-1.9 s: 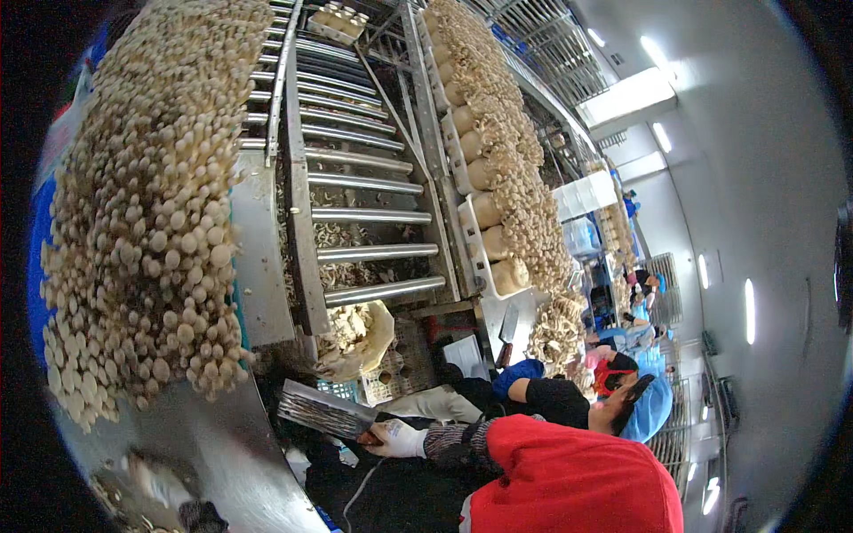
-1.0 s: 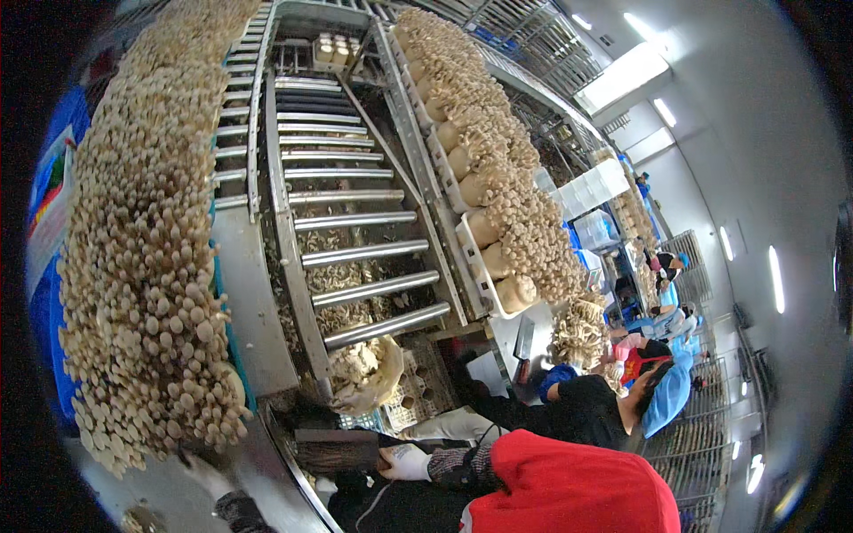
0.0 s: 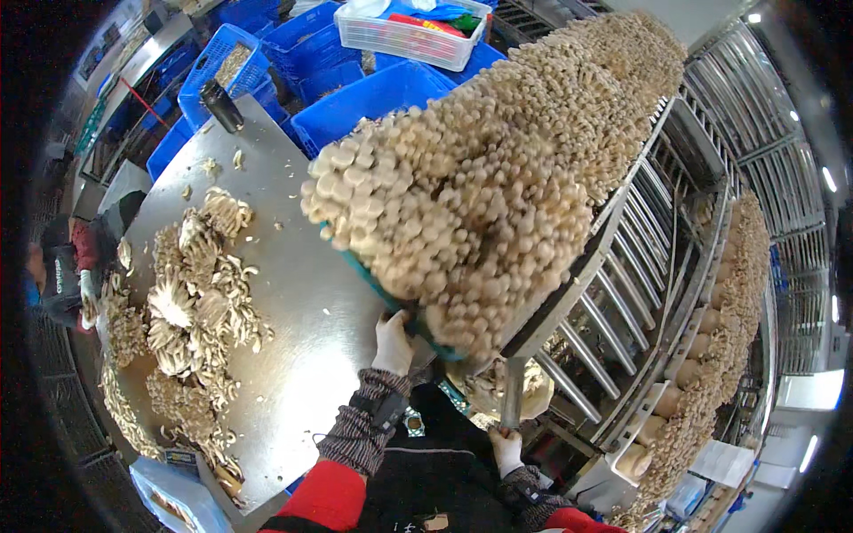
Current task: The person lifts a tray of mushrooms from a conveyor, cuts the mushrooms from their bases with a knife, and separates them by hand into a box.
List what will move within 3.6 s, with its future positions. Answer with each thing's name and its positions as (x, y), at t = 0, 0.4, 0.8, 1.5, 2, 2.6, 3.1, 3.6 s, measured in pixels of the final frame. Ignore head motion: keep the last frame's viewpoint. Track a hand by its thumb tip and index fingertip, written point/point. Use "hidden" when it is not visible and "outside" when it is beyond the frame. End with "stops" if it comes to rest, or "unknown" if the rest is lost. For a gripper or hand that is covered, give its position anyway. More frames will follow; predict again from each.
teal tray of mushroom bottles: (446, 233) (392, 346) (453, 344) (495, 340) (470, 357) (510, 286) (572, 307) (523, 318)
left hand: (413, 322)/(409, 310) (354, 408)/(351, 393) (364, 376)/(363, 363) (399, 359)/(404, 354) (385, 370)/(399, 369) (427, 339)/(431, 323) (443, 277)/(446, 256) (368, 157)/(380, 126)
right hand: (488, 427)/(492, 431) (510, 394)/(511, 394) (523, 394)/(524, 391) (544, 390)/(544, 385) (556, 387)/(555, 381) (577, 384)/(575, 375) (586, 399)/(583, 386) (561, 399)/(564, 387)

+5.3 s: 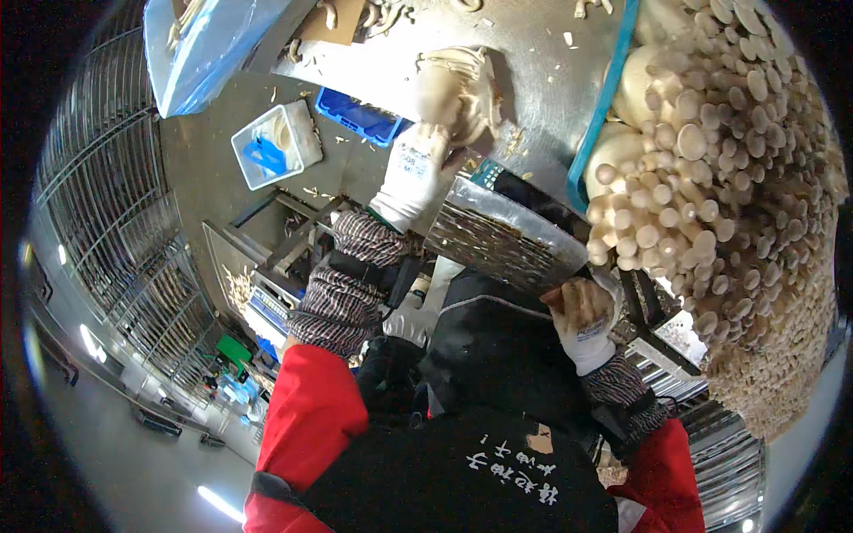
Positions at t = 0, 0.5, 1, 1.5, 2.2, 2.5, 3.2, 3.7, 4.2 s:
steel cleaver with wooden handle: (507, 240) (521, 219) (440, 163) (439, 123) (526, 252) (558, 309) (586, 326) (592, 332) (614, 361)
teal tray of mushroom bottles: (706, 160) (706, 160) (706, 160) (706, 160) (706, 160) (701, 152) (662, 124) (632, 94) (723, 137)
loose mushroom cluster: (457, 96) (456, 103) (415, 138) (419, 143) (369, 4) stops
left hand: (450, 148)/(451, 100) (448, 122)/(466, 76) (419, 167)/(401, 83) (428, 174)/(408, 86) (477, 82)/(457, 13) (493, 127)/(461, 73) (438, 125)/(426, 100) (400, 151)/(404, 132) (570, 334)/(576, 325)
right hand: (555, 301)/(560, 286) (542, 299)/(555, 278) (453, 259)/(471, 240) (447, 209)/(468, 204) (547, 338)/(563, 315) (561, 360)/(581, 343) (570, 381)/(587, 370) (574, 382)/(590, 370) (580, 408)/(598, 401)

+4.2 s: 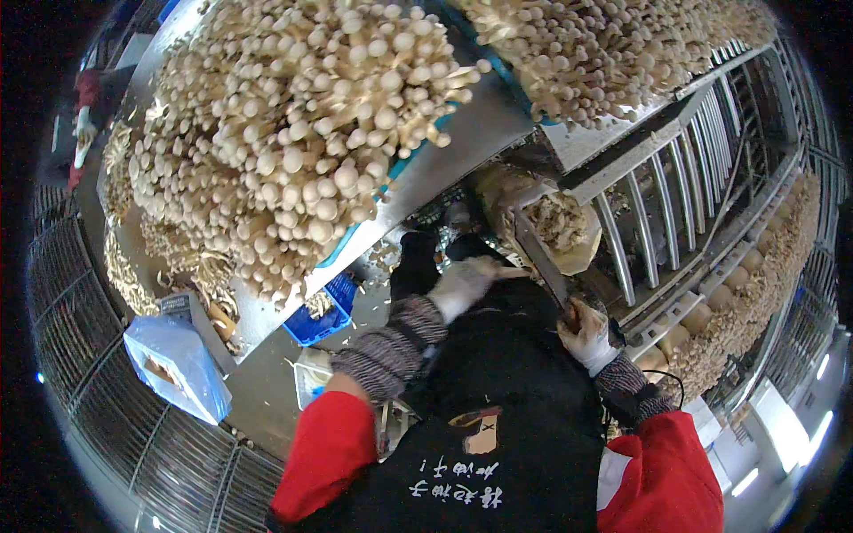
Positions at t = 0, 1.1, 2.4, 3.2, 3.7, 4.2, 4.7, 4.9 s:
steel cleaver with wooden handle: (537, 256) (477, 182) (457, 216) (496, 206) (509, 172) hidden hidden hidden
teal tray of mushroom bottles: (293, 140) (293, 140) (293, 140) (287, 117) (300, 109) (298, 236) (273, 343) (253, 332)
beige mushroom cluster: hidden hidden hidden hidden hidden hidden (382, 208) (309, 168)
long-stemmed mushroom cluster: hidden hidden hidden hidden hidden hidden (283, 280) (229, 250)
left hand: (484, 280)/(485, 269) (479, 221)/(476, 219) (452, 249)/(454, 252) (394, 219)/(405, 212) (394, 203)/(390, 199) (386, 335)/(369, 320) (309, 413)/(310, 396) (290, 410)/(255, 401)
right hand: (559, 319)/(570, 297) (465, 261)/(482, 236) (517, 199)/(521, 193) (474, 263)/(485, 258) (493, 231)/(495, 228) (517, 213)/(497, 217) (495, 234)/(481, 229) (478, 201)/(474, 211)

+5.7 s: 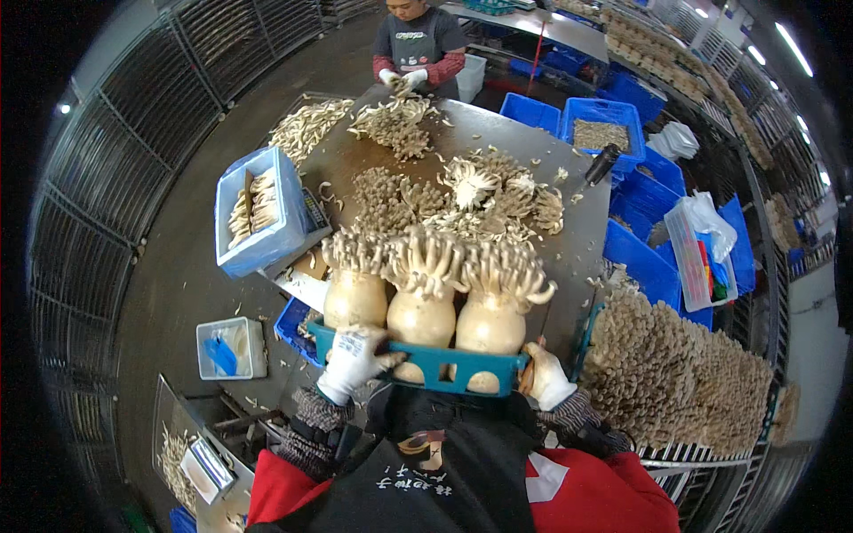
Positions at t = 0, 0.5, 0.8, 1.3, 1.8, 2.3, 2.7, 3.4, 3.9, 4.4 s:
steel cleaver with wooden handle: hidden (591, 270) (559, 288) (529, 275) (523, 279) (496, 293) (488, 278) (493, 296) (491, 295) (487, 284)
teal tray of mushroom bottles: (424, 326) (424, 308) (415, 305) (415, 310) (415, 306) (418, 295) (422, 280) (424, 280) (430, 269) (430, 275)
beige mushroom cluster: (507, 274) (500, 263) (499, 254) (497, 251) (494, 251) (507, 265) (500, 233) (491, 221) (491, 221) hidden
beige mushroom cluster: hidden hidden hidden hidden hidden hidden hidden (483, 248) (484, 250) (481, 224)
left hand: (401, 354)/(386, 335) (407, 343)/(388, 316) (460, 344)/(459, 308) (490, 340)/(494, 295) (490, 342)/(493, 297) (494, 342)/(494, 302) (494, 342)/(491, 304) stops
right hand: (527, 339)/(522, 350) (575, 319)/(587, 303) (583, 309)/(581, 289) (583, 286)/(572, 269) (578, 286)/(574, 273) (536, 292)/(538, 289) (551, 277)/(552, 271) (536, 293)/(539, 287) (528, 286)/(531, 287) (528, 280)/(533, 281)

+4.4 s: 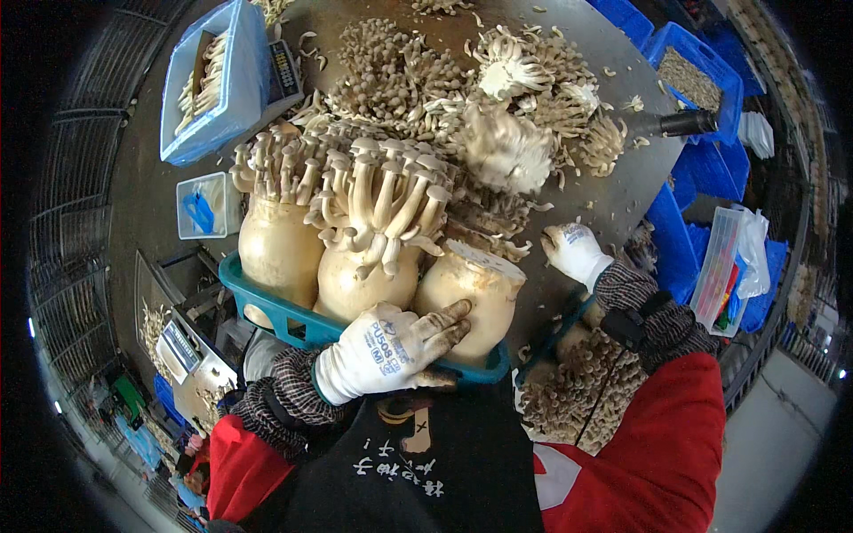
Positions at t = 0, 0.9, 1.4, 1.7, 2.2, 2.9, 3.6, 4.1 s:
steel cleaver with wooden handle: (490, 217) (502, 238) (499, 209) (499, 220) (497, 268) (451, 242) (467, 231) hidden
teal tray of mushroom bottles: (369, 293) (363, 295) (365, 297) (370, 289) (349, 299) (348, 303) (345, 293) (357, 286)
beige mushroom cluster: (507, 149) (488, 126) (488, 126) (511, 91) hidden hidden hidden hidden
beige mushroom cluster: hidden (488, 201) (506, 173) (534, 143) (505, 156) stops
long-stemmed mushroom cluster: (382, 203) (379, 207) (386, 216) (394, 215) (400, 197) (403, 168) (439, 164) (466, 135)
left hand: (448, 375)/(465, 320) (440, 366)/(455, 329) (435, 366)/(454, 338) (444, 373)/(453, 338) (362, 327)/(350, 311) (373, 323)/(366, 292) (378, 325)/(371, 293) (404, 324)/(388, 305)
right hand: (544, 235)/(550, 237) (544, 251)/(542, 241) (531, 213)/(538, 213) (545, 232)/(547, 233) (552, 310)/(546, 289) (514, 287)/(506, 272) (507, 273)/(505, 258) (473, 217)/(479, 202)

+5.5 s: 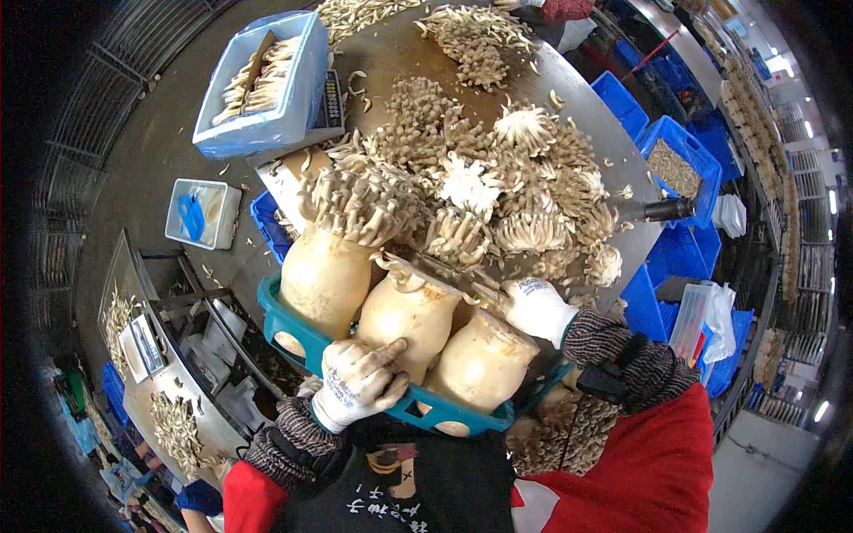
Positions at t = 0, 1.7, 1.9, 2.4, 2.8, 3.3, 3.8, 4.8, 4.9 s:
steel cleaver with wooden handle: (456, 276) (458, 281) (456, 282) (452, 281) (438, 266) (467, 250) (458, 259) (470, 201) (473, 221)
beige mushroom cluster: (530, 231) (530, 231) (530, 231) (530, 231) (530, 231) (530, 231) (530, 231) (546, 216) (546, 222)
beige mushroom cluster: (457, 236) (456, 238) (457, 238) (456, 239) (466, 236) (499, 135) (481, 109) stops
beige mushroom cluster: hidden hidden hidden hidden hidden (425, 221) (448, 231) (483, 187) (477, 193)
left hand: (400, 377)/(390, 368) (401, 382)/(388, 373) (400, 382)/(391, 370) (407, 380)/(386, 377) (410, 383)/(391, 375) (408, 380)/(392, 375) (409, 382)/(393, 375) (283, 298)/(267, 273) (283, 296)/(272, 272)
right hand: (506, 298)/(510, 294) (509, 306)/(516, 306) (504, 310)/(507, 304) (493, 302)/(502, 297) (480, 285)/(488, 285) (509, 261)/(518, 264) (493, 274)/(501, 272) (501, 221)/(510, 222) (501, 232)/(509, 233)

